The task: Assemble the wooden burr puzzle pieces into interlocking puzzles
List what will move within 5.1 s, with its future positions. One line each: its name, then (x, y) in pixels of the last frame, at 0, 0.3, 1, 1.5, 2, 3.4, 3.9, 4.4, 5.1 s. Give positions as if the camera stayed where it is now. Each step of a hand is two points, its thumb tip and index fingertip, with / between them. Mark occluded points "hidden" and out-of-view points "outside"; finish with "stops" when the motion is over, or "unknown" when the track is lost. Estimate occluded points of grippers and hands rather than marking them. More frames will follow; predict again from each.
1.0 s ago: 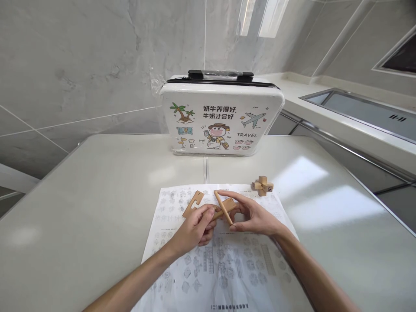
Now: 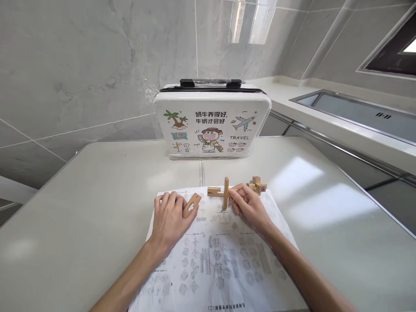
flat C-notched wooden piece: (192, 205) (192, 199) (201, 208) (203, 206) (210, 206) (207, 208) (207, 204) (232, 189) (240, 183)
flat slotted wooden piece: (226, 193) (222, 193) (214, 209) (215, 210) (215, 208) (208, 205) (209, 202) (231, 189) (238, 184)
flat side-notched wooden piece: (220, 192) (217, 194) (211, 208) (211, 208) (209, 205) (207, 208) (208, 204) (234, 188) (242, 184)
left hand: (195, 204)/(186, 211) (193, 200)/(189, 213) (200, 206)/(207, 204) (202, 206)/(206, 198) (202, 208)/(205, 198) (205, 210)/(198, 197) (199, 206)/(198, 195) (206, 210)/(205, 203) (208, 211)/(208, 207)
right hand: (231, 190)/(232, 198) (227, 196)/(227, 200) (218, 212)/(215, 214) (219, 213)/(214, 216) (218, 212)/(216, 213) (218, 214)/(218, 215) (219, 209)/(222, 213) (236, 194)/(243, 201) (244, 190)/(251, 192)

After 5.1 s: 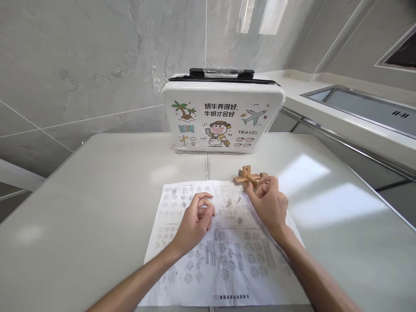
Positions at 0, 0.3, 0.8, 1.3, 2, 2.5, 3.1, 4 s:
right hand: (251, 185)/(258, 187) (233, 206)/(233, 212) (227, 210)/(226, 216) stops

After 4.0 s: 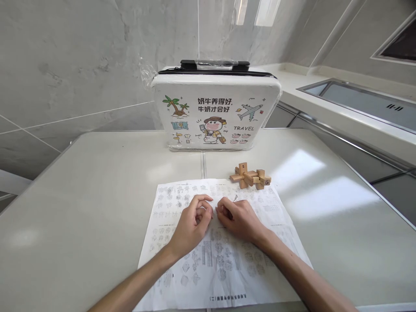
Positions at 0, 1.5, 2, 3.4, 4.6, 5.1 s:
pale notched wooden block: (261, 179) (260, 176) (249, 183) (213, 210) (213, 210) (212, 205)
pale notched wooden block: (261, 179) (261, 177) (250, 182) (212, 208) (206, 205) (192, 196)
pale notched wooden block: (262, 179) (262, 177) (250, 184) (215, 208) (209, 204) (196, 195)
left hand: (213, 208)/(213, 203) (213, 208)/(213, 204) (214, 207)/(214, 204) (224, 226)/(211, 193) (208, 203)/(215, 195) (190, 190)/(206, 196)
right hand: (222, 210)/(223, 214) (269, 175)/(272, 192) (238, 190)/(242, 212) (215, 219)/(224, 224) (212, 223)/(209, 195) (215, 217)/(214, 195)

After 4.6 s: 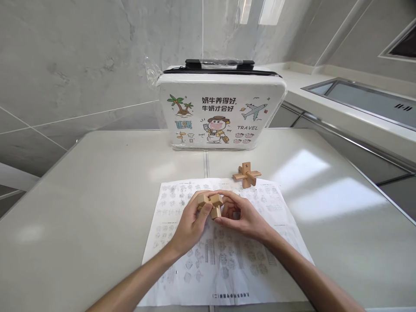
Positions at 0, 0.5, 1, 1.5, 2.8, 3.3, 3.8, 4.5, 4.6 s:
pale notched wooden block: (216, 208) (216, 203) (215, 201) stops
pale notched wooden block: (209, 203) (195, 194) (212, 207) (206, 207) (199, 213) (197, 208) (192, 202) (201, 202) (201, 202)
pale notched wooden block: (212, 202) (199, 193) (214, 204) (217, 215) (217, 226) (216, 227) (213, 231) (228, 201) (227, 201)
left hand: (211, 201)/(218, 194) (193, 188)/(209, 194) (207, 198)/(218, 204) (213, 205)/(217, 207) (213, 205)/(210, 216) (208, 200)/(194, 215) (194, 186)/(182, 203) (203, 194)/(200, 191) (204, 195)/(202, 190)
right hand: (215, 221)/(212, 194) (217, 215)/(217, 194) (219, 211)/(217, 202) (222, 221)/(228, 223) (226, 235)/(237, 236) (223, 237)/(233, 240) (223, 239)/(231, 242) (224, 193)/(232, 190) (223, 194)/(227, 188)

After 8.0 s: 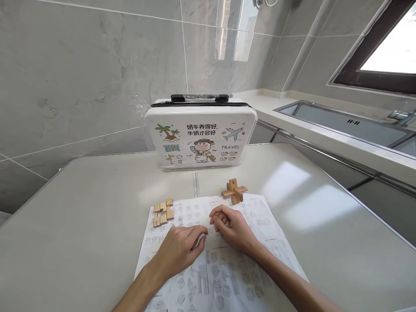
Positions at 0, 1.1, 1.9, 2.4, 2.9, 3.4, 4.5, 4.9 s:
flat C-notched wooden piece: (234, 192) (234, 192) (231, 191) (216, 205) (209, 232) (206, 228) (197, 229) (199, 225)
flat slotted wooden piece: (234, 192) (234, 192) (231, 191) (216, 209) (209, 238) (207, 234) (211, 211) (218, 207)
flat side-notched wooden piece: (235, 193) (235, 193) (231, 192) (214, 208) (205, 235) (202, 232) (207, 214) (216, 205)
left hand: (202, 236)/(207, 237) (201, 236)/(207, 237) (202, 236)/(206, 236) (206, 233)/(197, 212) (217, 270)/(202, 208) (218, 271)/(205, 211) (208, 233)/(206, 230) (204, 225)/(204, 218)
right hand: (214, 219)/(212, 219) (240, 189)/(233, 202) (233, 192)/(233, 201) (222, 215)/(237, 229) (220, 240)/(235, 244) (215, 231)/(229, 248) (216, 214)/(225, 235) (224, 207)/(230, 226)

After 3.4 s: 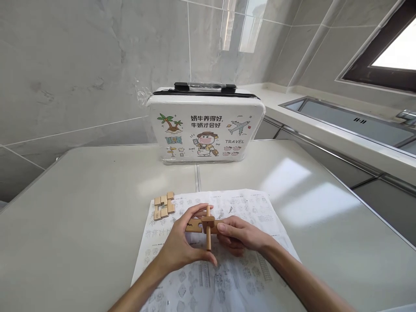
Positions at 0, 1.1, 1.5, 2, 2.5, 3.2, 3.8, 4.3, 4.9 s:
flat C-notched wooden piece: (208, 223) (198, 224) (200, 220) (197, 224) (201, 223) (202, 214) (201, 213) (201, 214) (199, 222)
flat slotted wooden piece: (209, 229) (212, 206) (220, 202) (219, 209) (214, 220) (220, 225) (221, 224) (226, 221) (221, 216)
flat side-notched wooden piece: (204, 226) (209, 208) (218, 200) (213, 209) (211, 219) (210, 224) (211, 223) (210, 224) (198, 210)
left hand: (220, 266)/(207, 206) (210, 228)/(207, 225) (206, 220)/(205, 213) (201, 218)/(201, 208) (206, 226)/(210, 214) (207, 228)/(211, 219) (207, 228)/(211, 220) (208, 229)/(210, 221) (197, 217)/(196, 213)
right hand: (218, 226)/(231, 243) (218, 209)/(227, 230) (226, 202)/(232, 222) (226, 206)/(237, 225) (221, 217)/(222, 222) (222, 223)/(212, 212) (221, 214)/(213, 211) (222, 212)/(215, 209) (219, 207)/(217, 201)

